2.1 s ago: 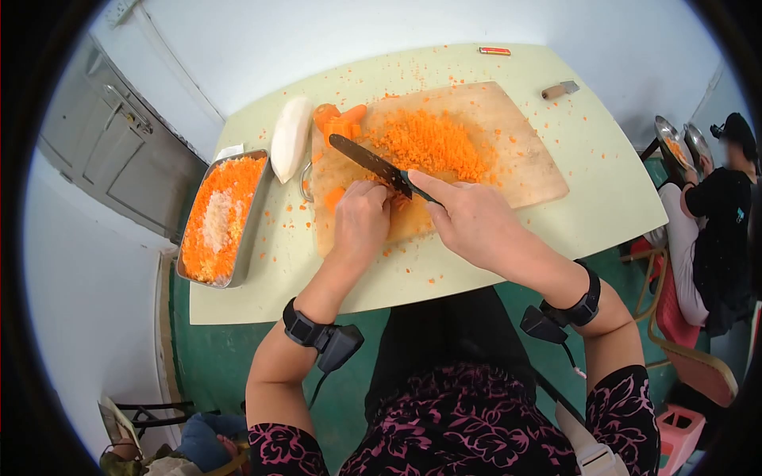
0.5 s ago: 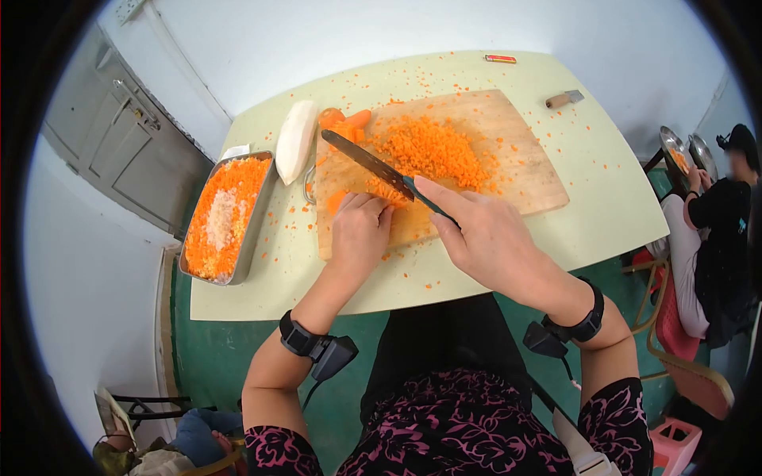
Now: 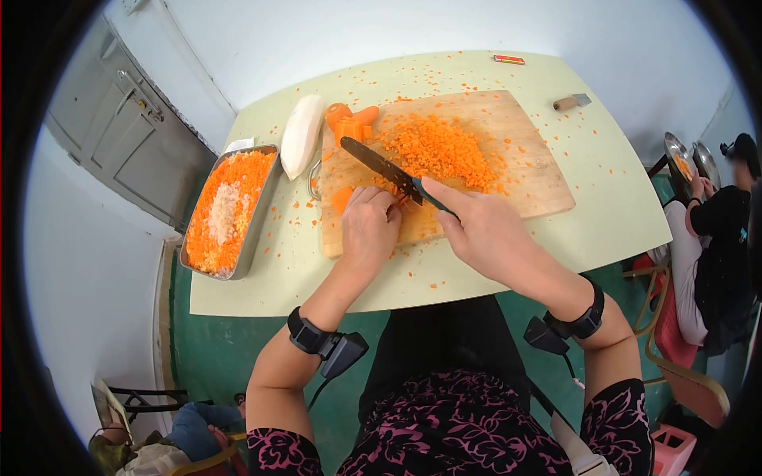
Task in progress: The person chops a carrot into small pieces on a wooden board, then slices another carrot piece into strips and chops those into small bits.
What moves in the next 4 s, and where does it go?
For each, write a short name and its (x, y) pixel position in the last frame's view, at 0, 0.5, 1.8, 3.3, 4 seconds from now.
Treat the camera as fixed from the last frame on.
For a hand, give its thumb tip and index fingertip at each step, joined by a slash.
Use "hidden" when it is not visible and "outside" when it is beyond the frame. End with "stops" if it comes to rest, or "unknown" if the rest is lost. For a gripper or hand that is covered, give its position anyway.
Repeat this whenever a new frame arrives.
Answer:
bunch of carrot strips: (394, 195) (394, 194) (397, 197) (396, 202) (372, 205)
left hand: (391, 205)/(391, 202) (390, 203)/(389, 202) (389, 199)/(386, 194) (386, 209)/(389, 205) (365, 202)/(366, 198)
right hand: (443, 214)/(432, 181) (440, 217)/(428, 183) (437, 210)/(425, 173) (438, 219)/(426, 181) (435, 228)/(425, 190)

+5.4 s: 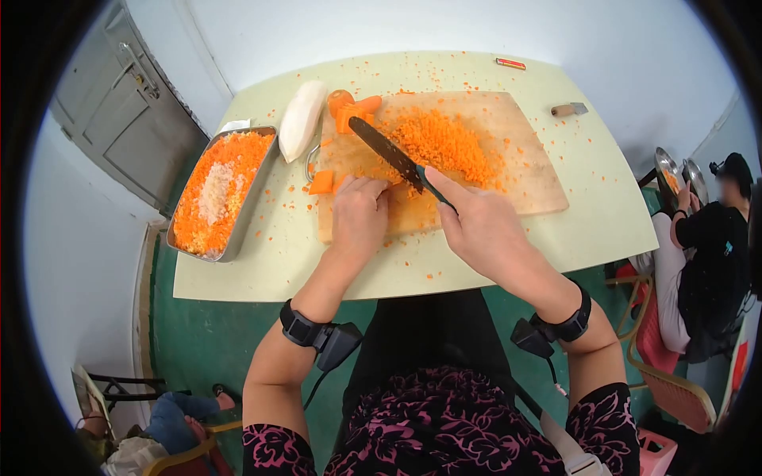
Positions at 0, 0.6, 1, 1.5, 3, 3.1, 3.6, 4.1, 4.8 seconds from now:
black kitchen knife with teal handle: (399, 159) (403, 147) (395, 155) (391, 156) (400, 142) (405, 145) (412, 150) (411, 151) (398, 173)
bunch of carrot strips: (392, 188) (375, 185) (390, 182) (391, 182) hidden hidden hidden hidden hidden
thick carrot slab: (321, 183) (321, 183) (321, 183) (321, 183) (350, 186) (354, 182) (354, 186) (354, 188) (350, 190)
left hand: (382, 193)/(385, 188) (371, 189)/(368, 182) (383, 186)/(381, 184) (384, 189)/(383, 186) (357, 191)/(349, 178) (357, 188)/(348, 173) (358, 192)/(352, 177) (359, 193)/(352, 179) (357, 193)/(347, 183)
right hand: (444, 205)/(436, 170) (456, 197)/(447, 160) (447, 204)/(434, 169) (442, 202)/(432, 167) (452, 192)/(442, 159) (457, 194)/(446, 163) (463, 192)/(453, 161) (471, 196)/(455, 163) (456, 206)/(439, 175)

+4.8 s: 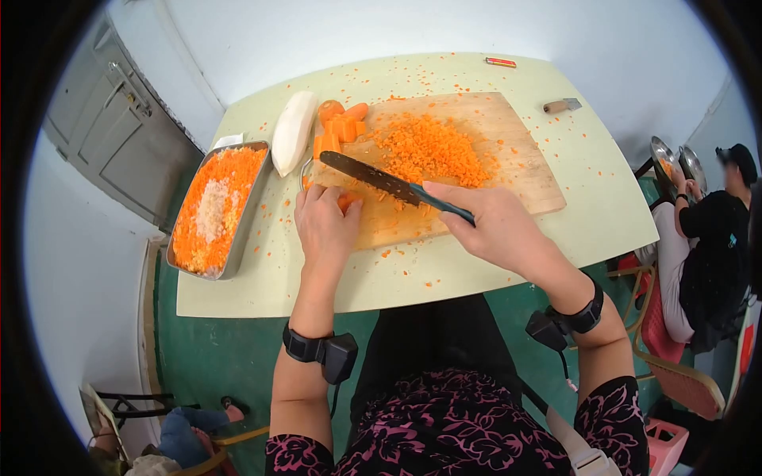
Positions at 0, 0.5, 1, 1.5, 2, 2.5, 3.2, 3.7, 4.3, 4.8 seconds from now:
black kitchen knife with teal handle: (391, 184) (387, 170) (413, 153) (421, 181) (445, 138) (437, 142) (432, 136) (431, 135) (438, 146) (444, 139)
left hand: (352, 205)/(341, 195) (342, 204)/(338, 202) (342, 204)/(337, 205) (342, 203)/(338, 205) (340, 202)/(338, 206) (342, 203)/(339, 206) (341, 202)/(338, 205) (341, 203)/(338, 207) (332, 194)/(327, 185) (356, 206)/(348, 177)
right hand: (450, 214)/(432, 184) (447, 216)/(431, 181) (472, 200)/(457, 167) (481, 219)/(463, 190) (494, 176)/(484, 147) (482, 182)/(473, 153) (478, 185)/(466, 156) (476, 189)/(464, 156) (485, 169)/(477, 154) (486, 172)/(478, 155)

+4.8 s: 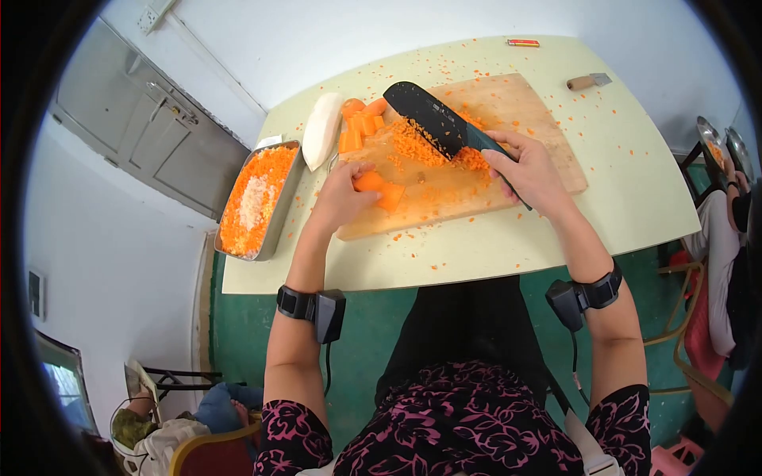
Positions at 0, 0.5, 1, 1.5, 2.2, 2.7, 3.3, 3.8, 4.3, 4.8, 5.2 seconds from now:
black kitchen knife with teal handle: (443, 125) (445, 117) (450, 115) (453, 125) (432, 143) (445, 154) (450, 144) (418, 176) (420, 173) (413, 177) (423, 172)
thick carrot slab: (368, 182) (357, 168) stops
flat carrot slice: (389, 196) (389, 196) (389, 196) (389, 196) (399, 193) (400, 189) (410, 180) (408, 183) (412, 185) (414, 188) hidden
left hand: (374, 194)/(367, 168) (352, 169)/(351, 155) (425, 161)/(443, 112) (401, 143)/(423, 103) (395, 208)/(393, 191) (392, 209)/(388, 199) (402, 196)/(398, 184) (405, 192)/(404, 181) (409, 190)/(411, 179) stops
right hand: (486, 153)/(483, 138) (479, 155)/(483, 139) (489, 151)/(482, 145) (491, 152)/(492, 155) (479, 163)/(476, 158) (486, 190)/(484, 179) (493, 177)/(496, 166) (469, 211)/(460, 183) (479, 214)/(459, 177) (474, 221)/(455, 184) (500, 235)/(469, 184)

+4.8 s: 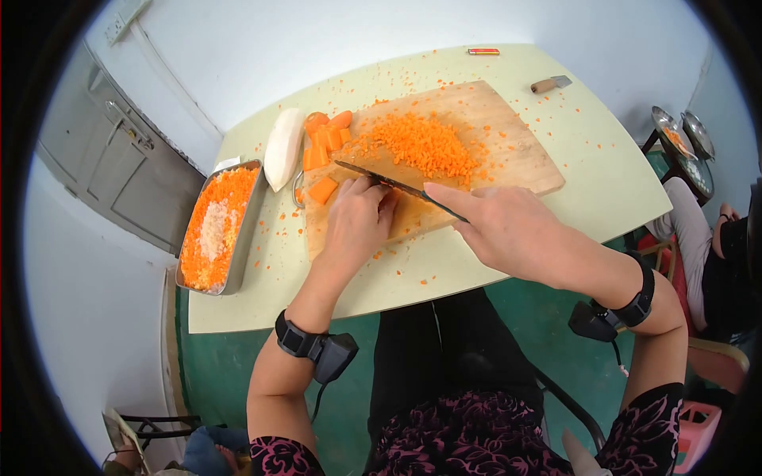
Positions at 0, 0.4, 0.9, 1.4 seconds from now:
right hand: (466, 227)/(442, 190) (497, 237)/(458, 188) (500, 243)/(450, 201) (484, 238)/(433, 194)

